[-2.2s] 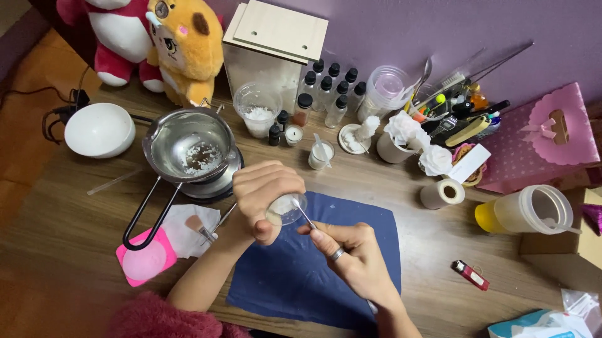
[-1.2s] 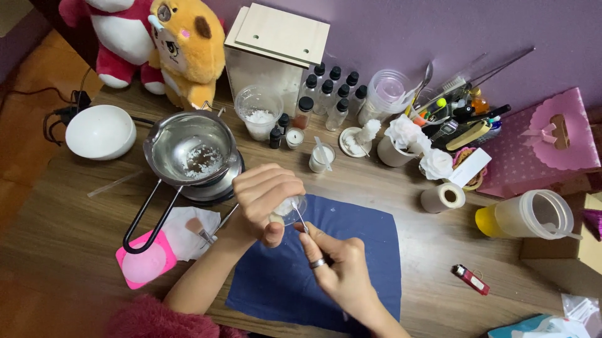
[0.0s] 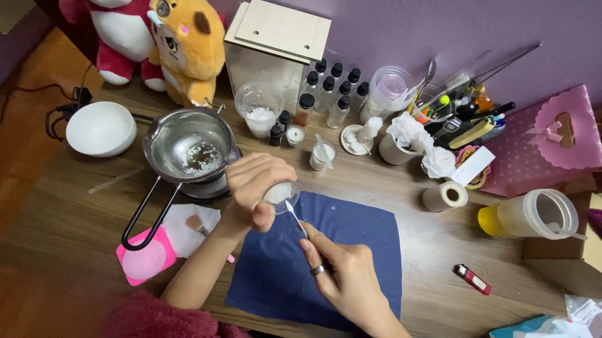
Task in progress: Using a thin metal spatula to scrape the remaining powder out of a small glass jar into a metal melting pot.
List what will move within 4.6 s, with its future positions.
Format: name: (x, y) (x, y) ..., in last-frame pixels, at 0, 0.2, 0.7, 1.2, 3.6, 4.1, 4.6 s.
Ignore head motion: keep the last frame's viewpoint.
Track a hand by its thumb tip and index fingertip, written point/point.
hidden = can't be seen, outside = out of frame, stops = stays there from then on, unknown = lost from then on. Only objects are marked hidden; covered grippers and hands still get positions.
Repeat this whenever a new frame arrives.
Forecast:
small glass jar with white powder: (280, 196) (283, 197) (288, 200) (290, 202) (290, 189) (291, 189) (293, 197)
left hand: (262, 209)/(293, 182) (269, 214)/(295, 185) (277, 219)/(299, 187) (279, 218)/(302, 190) (281, 199)/(298, 180) (280, 200)/(298, 182) (283, 209)/(303, 189)

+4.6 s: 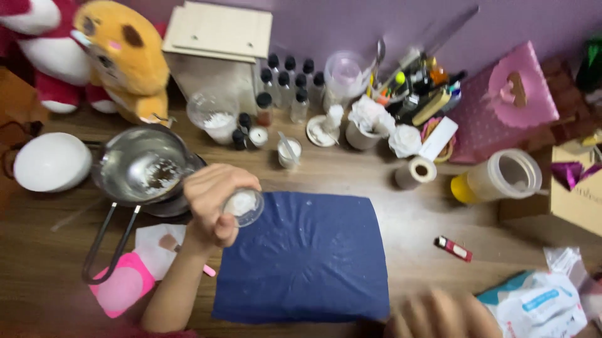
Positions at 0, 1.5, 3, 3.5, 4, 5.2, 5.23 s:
small glass jar with white powder: (243, 206) (259, 219) (266, 216) (262, 217) stops
thin metal spatula: hidden (330, 254) (342, 233) (336, 239) (333, 242) (327, 241) (327, 241)
left hand: (226, 222)/(258, 194) (243, 227)/(277, 208) (273, 214)/(284, 205) (260, 213)/(278, 205) (251, 216)/(275, 204) stops
right hand: (402, 299)/(394, 313) (294, 229)/(300, 222) (306, 216)/(310, 223) (297, 217)/(303, 220) (293, 218)/(300, 222) stops

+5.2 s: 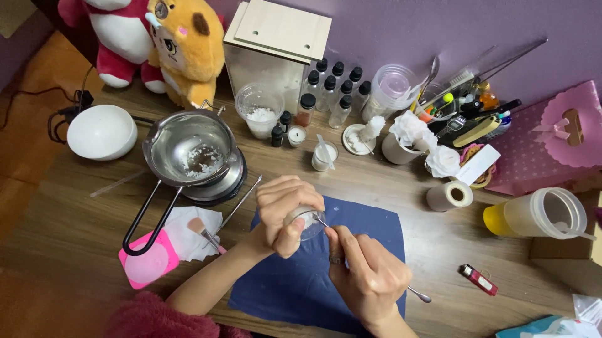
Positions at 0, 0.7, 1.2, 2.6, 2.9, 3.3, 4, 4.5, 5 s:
small glass jar with white powder: (307, 222) (306, 215) (303, 207) hidden hidden hidden hidden hidden (297, 263)
thin metal spatula: (369, 257) (367, 251) (338, 251) (266, 142) (262, 143) (278, 139) (275, 144) (398, 226) (379, 257)
steel melting pot with black handle: (190, 147) (190, 147) (190, 147) (190, 147) (190, 147) (191, 149) (195, 150) (344, 191) (339, 215)
left hand: (303, 218)/(319, 211) (305, 212)/(319, 204) (302, 206)/(322, 203) (343, 230)/(314, 239) (345, 233)/(317, 243) (345, 237)/(317, 249) (339, 252)/(315, 254) (343, 318)/(321, 304) (345, 224)/(341, 246)
right hand: (332, 230)/(336, 232) (332, 222)/(337, 227) (320, 238)/(332, 256) (206, 151)/(228, 153) (201, 149)/(204, 151) (216, 147)/(221, 149) (229, 169)/(227, 176) (354, 229)/(343, 228) (342, 261)/(341, 260)

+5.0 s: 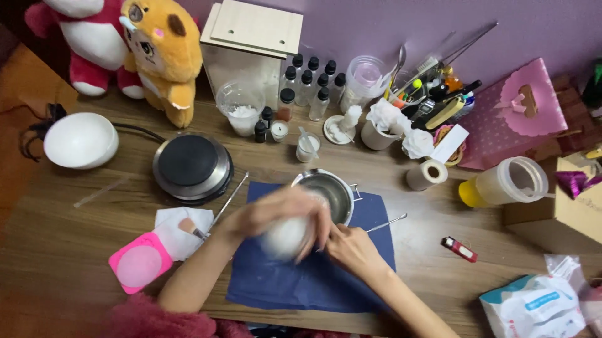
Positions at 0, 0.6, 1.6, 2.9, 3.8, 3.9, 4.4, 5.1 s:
small glass jar with white powder: (285, 235) hidden (301, 188) (303, 190) (307, 179) (306, 186) (302, 190) (299, 190)
thin metal spatula: (363, 233) (376, 194) hidden (381, 178) (391, 199) (386, 206) (363, 215) (352, 212)
left hand: (326, 193)/(325, 216) (301, 207)/(305, 236) (317, 218)/(312, 174) (308, 209)/(314, 171) (326, 192)/(325, 163) (326, 186)/(323, 167) (320, 194)/(314, 171) (313, 182)/(311, 171)
right hand: (330, 241)/(328, 240) (360, 191)/(364, 204) (369, 181)/(380, 174) (390, 145)/(378, 166) (397, 200)/(385, 189) (392, 204)/(381, 198) (376, 210)/(357, 204) (353, 212)/(346, 200)

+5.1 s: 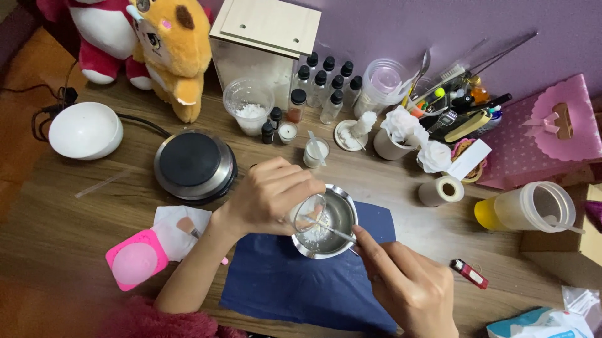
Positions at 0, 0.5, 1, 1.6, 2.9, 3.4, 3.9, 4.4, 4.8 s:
small glass jar with white powder: (307, 212) (306, 217) (307, 217) (312, 206) (312, 215) (308, 206) (305, 233) (310, 228) (309, 216)
thin metal spatula: (363, 243) (368, 242) (369, 246) (362, 240) (369, 248) (362, 235) (362, 238) (363, 228) (383, 224)
left hand: (323, 205)/(321, 192) (325, 220)/(322, 197) (323, 223)/(322, 197) (332, 221)/(324, 190) (329, 228)/(324, 200) (329, 219)/(319, 191) (323, 248)/(321, 219) (323, 245)/(325, 217) (323, 226)/(326, 199)
right hand: (365, 242)/(358, 229) (366, 243)/(360, 229) (367, 244)/(361, 231) (360, 240)/(356, 225) (365, 242)/(360, 229) (357, 237)/(351, 223) (362, 240)/(350, 230) (353, 227)/(348, 225) (373, 224)/(367, 226)

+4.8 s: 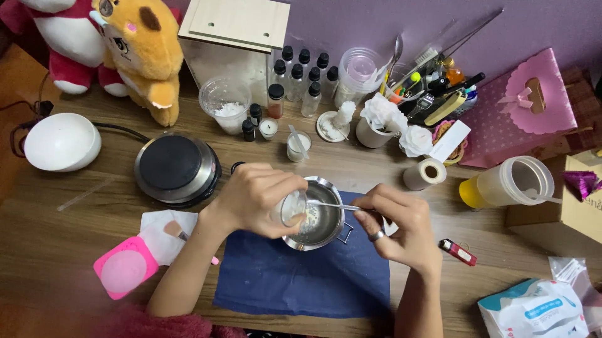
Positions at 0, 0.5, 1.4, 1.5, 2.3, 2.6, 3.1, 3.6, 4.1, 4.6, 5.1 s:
small glass jar with white powder: (290, 207) (298, 214) (299, 189) (298, 179) (272, 177) (274, 180) (273, 186) (269, 196) (265, 198) (261, 196) (262, 183)
thin metal spatula: (361, 208) (333, 217) (366, 217) (374, 212) (345, 211) (341, 212) (340, 218) (339, 231) (335, 227) (320, 224) (309, 205)
left hand: (304, 217)/(305, 189) (293, 230)/(307, 182) (315, 192)/(311, 180) (303, 162)/(311, 167) (262, 145)/(271, 149) (268, 154)/(274, 153) (266, 159)/(266, 163) (258, 174)/(266, 176) (252, 178)/(264, 179) (248, 176)/(263, 177) (251, 158)/(268, 159)
right hand: (351, 210)/(346, 212) (315, 210)/(309, 205) (352, 220)/(352, 218) (358, 212)/(359, 213) (323, 202)/(329, 200) (317, 203)/(320, 195) (316, 207)/(319, 199) (313, 217)/(318, 213) (312, 215)/(317, 214) (308, 217)/(303, 217) (302, 199)/(295, 209)

